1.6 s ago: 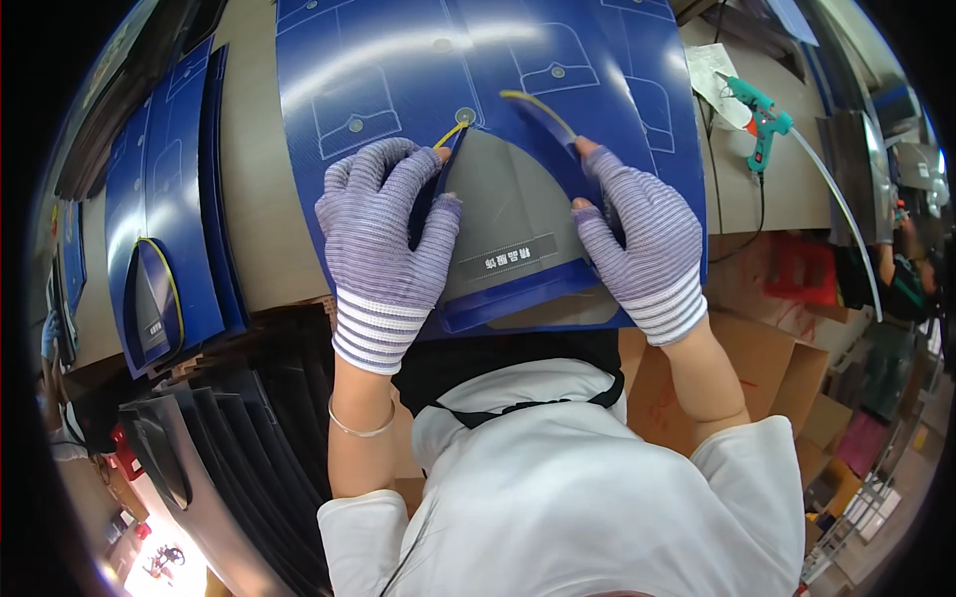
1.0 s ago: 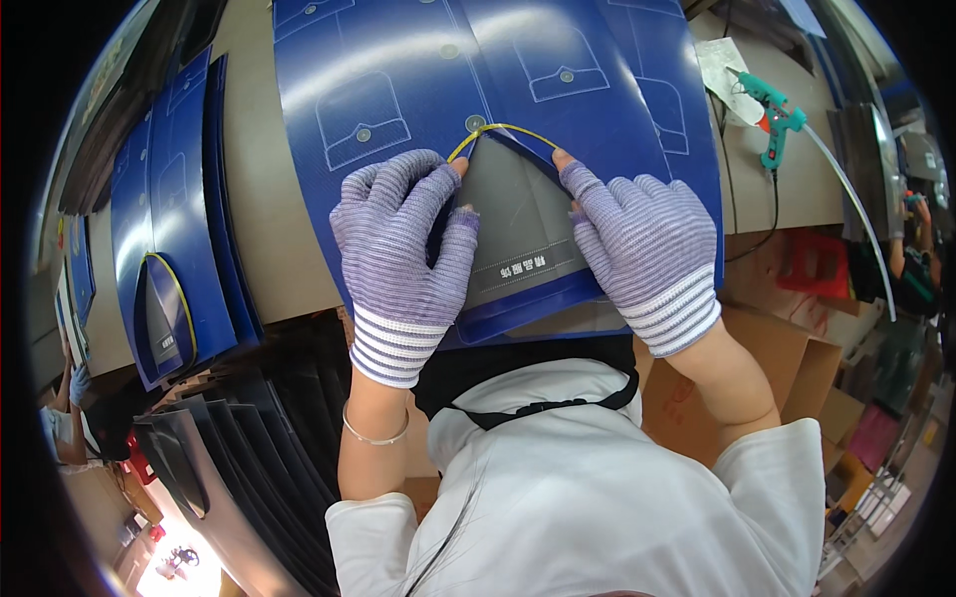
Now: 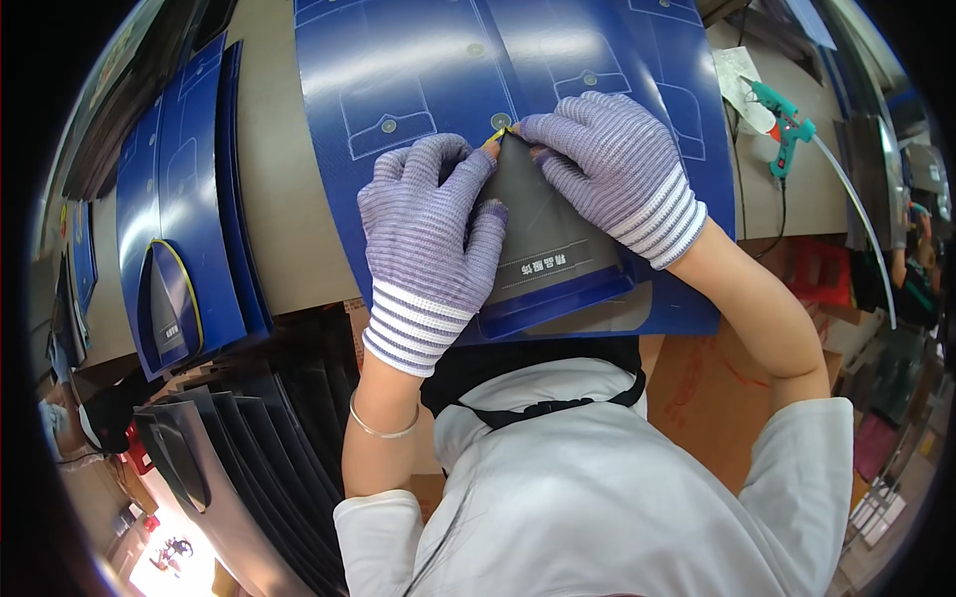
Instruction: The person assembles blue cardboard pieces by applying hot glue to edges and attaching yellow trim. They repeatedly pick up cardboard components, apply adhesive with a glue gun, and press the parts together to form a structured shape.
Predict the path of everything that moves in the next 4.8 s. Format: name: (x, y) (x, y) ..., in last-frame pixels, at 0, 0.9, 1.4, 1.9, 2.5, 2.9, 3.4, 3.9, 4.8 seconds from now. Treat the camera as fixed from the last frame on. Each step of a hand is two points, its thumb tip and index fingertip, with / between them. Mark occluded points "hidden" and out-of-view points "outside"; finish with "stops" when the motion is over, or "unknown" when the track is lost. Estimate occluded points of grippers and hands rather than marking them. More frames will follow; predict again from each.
blue cardboard shirt panel with yellow-trimmed collar: (511, 122) (561, 177) (563, 139) (572, 141) (588, 129) (516, 20) (137, 253) (156, 221) (156, 221)
left hand: (482, 204)/(482, 155) (525, 250)/(536, 211) (519, 199)/(530, 165) (508, 229)/(510, 181) (567, 324)/(566, 288) (365, 348)/(355, 261) (223, 315)/(234, 265) (200, 227)/(237, 186) (350, 204)/(354, 172)
right hand: (539, 157)/(532, 128) (617, 244)/(609, 212) (597, 190)/(592, 167) (614, 200)/(609, 173) (742, 214)/(747, 201) (807, 90)/(807, 64) outside (724, 83)/(719, 67) outside

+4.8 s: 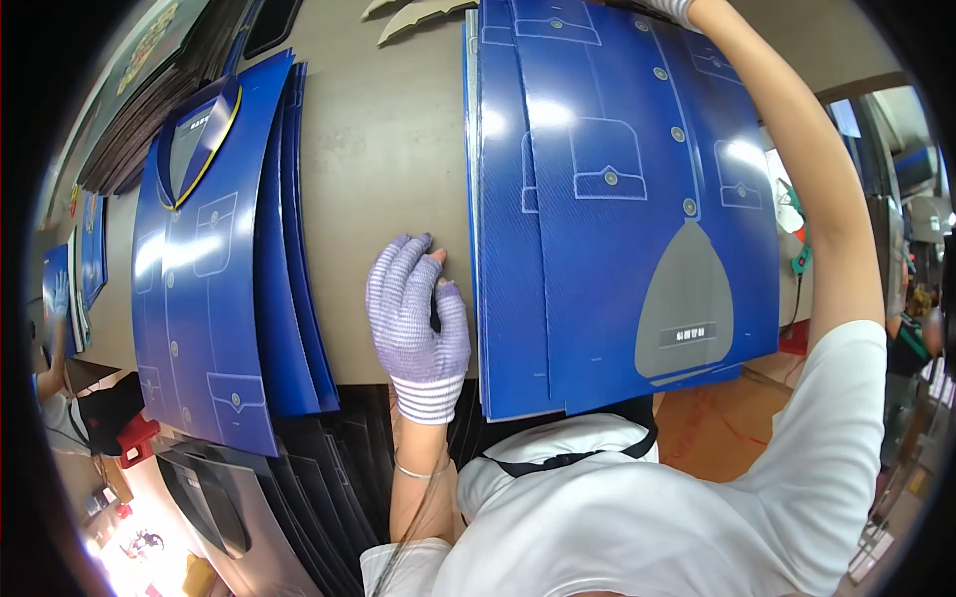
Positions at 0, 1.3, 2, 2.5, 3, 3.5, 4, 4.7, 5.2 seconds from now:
blue collar strip with yellow trim: hidden (652, 282) (656, 272) (661, 273) (657, 272) (654, 272) (652, 273) (642, 253) (648, 283)
teal hot glue gun: (799, 231) (867, 282) (702, 384) (704, 392) (714, 392) (744, 382) (760, 372) (819, 207) (803, 214)
left hand: (431, 282)/(437, 251) (575, 343)/(585, 330) (585, 342)/(595, 324) (586, 343)/(595, 327) (580, 343)/(596, 319) (580, 343)/(592, 320) (579, 344)/(590, 323) (550, 394)/(557, 371) (573, 359)/(586, 299)
right hand: outside (845, 278)/(841, 256) (671, 402)/(696, 392) (672, 407)/(697, 394) (679, 410)/(702, 394) (715, 394)/(734, 382) (731, 380)/(744, 378) (808, 207)/(802, 206) (805, 280)/(806, 269)

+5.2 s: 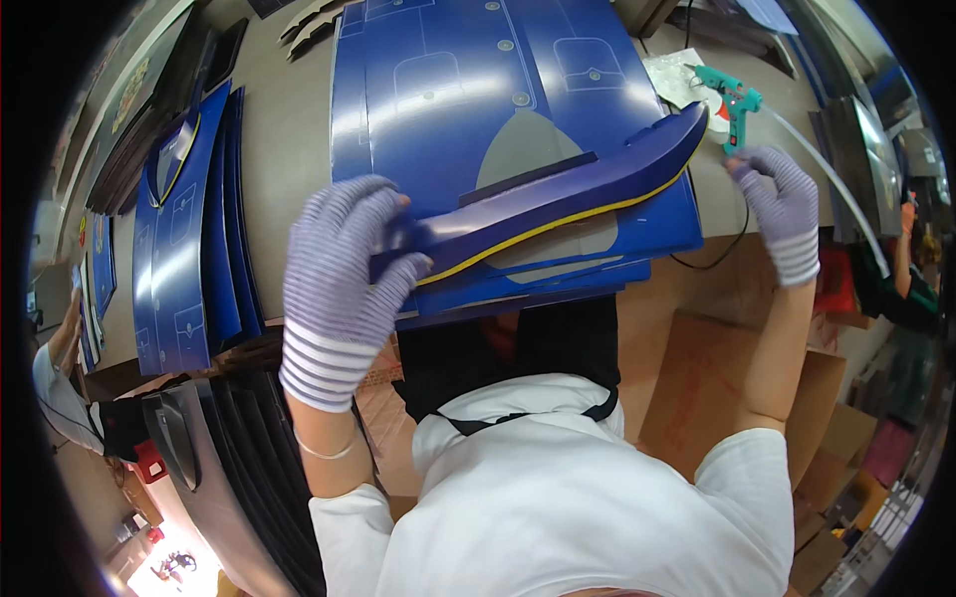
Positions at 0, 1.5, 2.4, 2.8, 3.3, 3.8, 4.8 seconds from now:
blue collar strip with yellow trim: (545, 204) (552, 266) (529, 270) (550, 265) (549, 265) (542, 225) (542, 225)
black waist pouch with strap: hidden hidden hidden hidden hidden (511, 435) (520, 418)
left hand: (420, 262)/(401, 196) (467, 283)/(484, 268) (486, 288)/(488, 267) (477, 293)/(490, 261) (477, 290)/(489, 260) (477, 457)/(477, 444) (490, 428)/(486, 407)
right hand: (732, 164)/(734, 154) (635, 237)/(624, 237) (581, 279)/(556, 259) (622, 251)/(600, 240) (616, 260)/(605, 251) (560, 428)/(552, 420) (554, 429)/(553, 410)

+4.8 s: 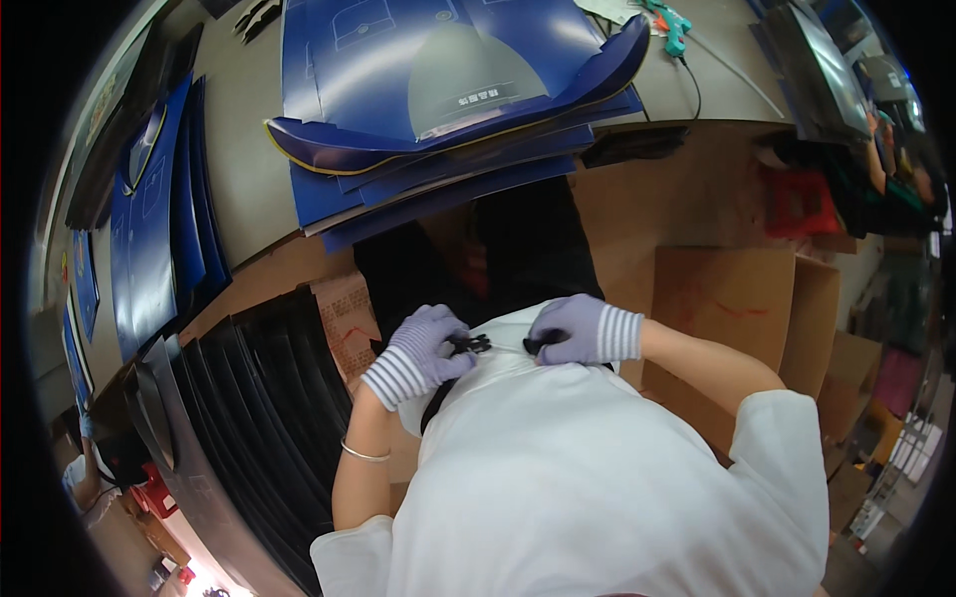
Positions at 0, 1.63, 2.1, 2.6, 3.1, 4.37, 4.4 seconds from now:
black waist pouch with strap: (500, 345) (672, 241) (710, 228) (736, 293) (680, 271) (641, 177) (636, 172)
left hand: (470, 359)/(463, 340) (387, 456)/(391, 457) (635, 290)/(651, 208) (701, 287)/(714, 272) (700, 261)/(698, 258) (583, 254)/(586, 257) (574, 256)/(578, 260)
right hand: (538, 351)/(535, 334) (781, 203)/(762, 214) (908, 217)/(885, 201) (907, 261)/(893, 247) (688, 262)/(688, 250) (668, 173)/(662, 173) (664, 164)/(660, 165)

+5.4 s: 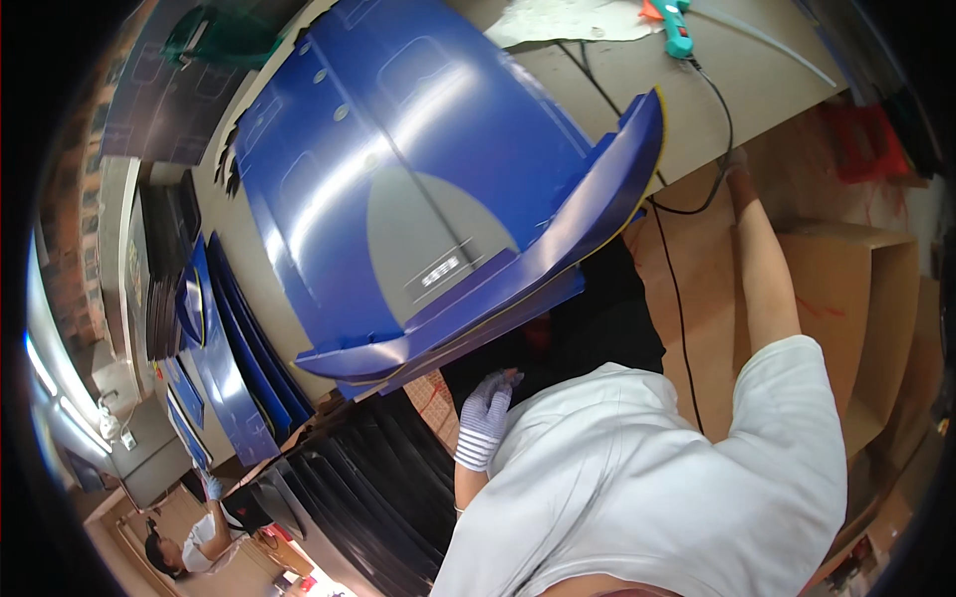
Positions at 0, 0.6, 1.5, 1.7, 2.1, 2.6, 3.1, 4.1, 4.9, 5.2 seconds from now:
blue collar strip with yellow trim: (485, 298) (485, 298) (485, 298) (485, 298) (480, 297) (469, 306) (479, 306) (438, 317) (449, 301) (455, 291)
left hand: (505, 387)/(512, 372) (491, 383)/(500, 369) (435, 439)/(423, 421) (434, 377)/(415, 351) (449, 335)/(444, 309) (445, 325)/(442, 311) (450, 330)/(442, 317) (422, 332)/(412, 324) (365, 347)/(363, 320) (361, 300)/(373, 291)
right hand: (701, 133)/(706, 132) (627, 192)/(634, 186) (651, 208)/(652, 198) (642, 313)/(636, 299) (548, 289)/(507, 277) (511, 317)/(481, 309) (515, 295)/(508, 287) (453, 325)/(434, 321) (561, 236)/(517, 240) (508, 220)/(495, 237)

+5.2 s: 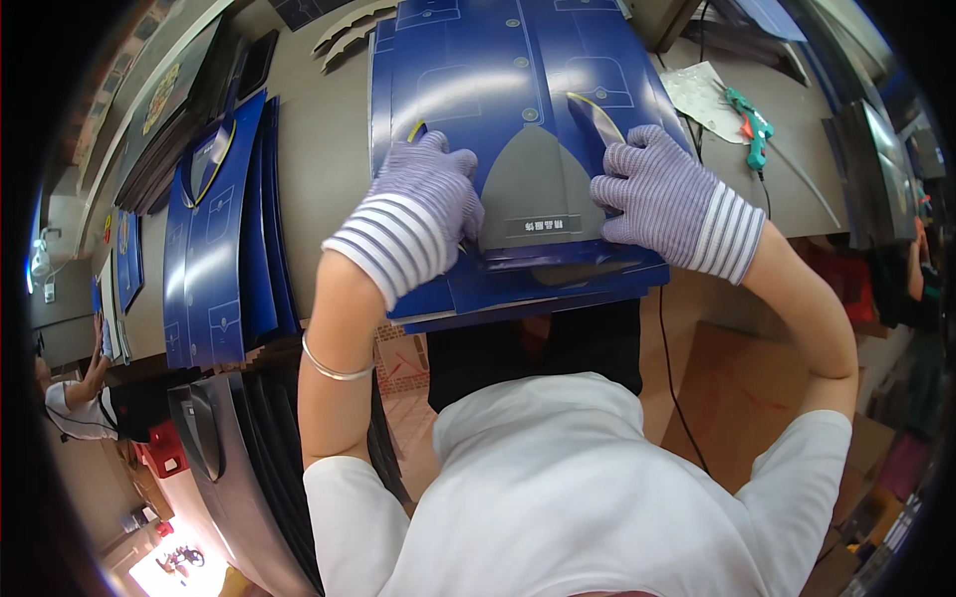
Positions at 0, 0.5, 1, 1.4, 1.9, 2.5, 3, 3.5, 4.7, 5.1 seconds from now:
blue collar strip with yellow trim: (550, 257) (546, 263) (548, 260) (554, 257) (540, 291) (552, 297) (541, 297) (535, 302) (510, 297) (507, 297)
teal hot glue gun: (753, 127) (753, 127) (753, 127) (753, 127) (753, 127) (753, 127) (753, 127) (751, 128) (532, 211) (529, 232)
left hand: (447, 227)/(465, 224) (465, 213)/(440, 156) (494, 179)/(479, 157) (509, 140)/(491, 142) (489, 177)/(479, 175) (515, 276)/(468, 172) (510, 280)/(470, 180) (440, 237)/(431, 192) (395, 236)/(389, 194) (403, 233)/(389, 201)
right hand: (630, 217)/(612, 225) (605, 206)/(615, 144) (585, 182)/(589, 151) (547, 131)/(567, 127) (523, 158)/(553, 172) (583, 261)/(567, 167) (561, 265)/(551, 165) (750, 142)/(768, 151) (538, 266)/(552, 211) (535, 283)/(556, 231)

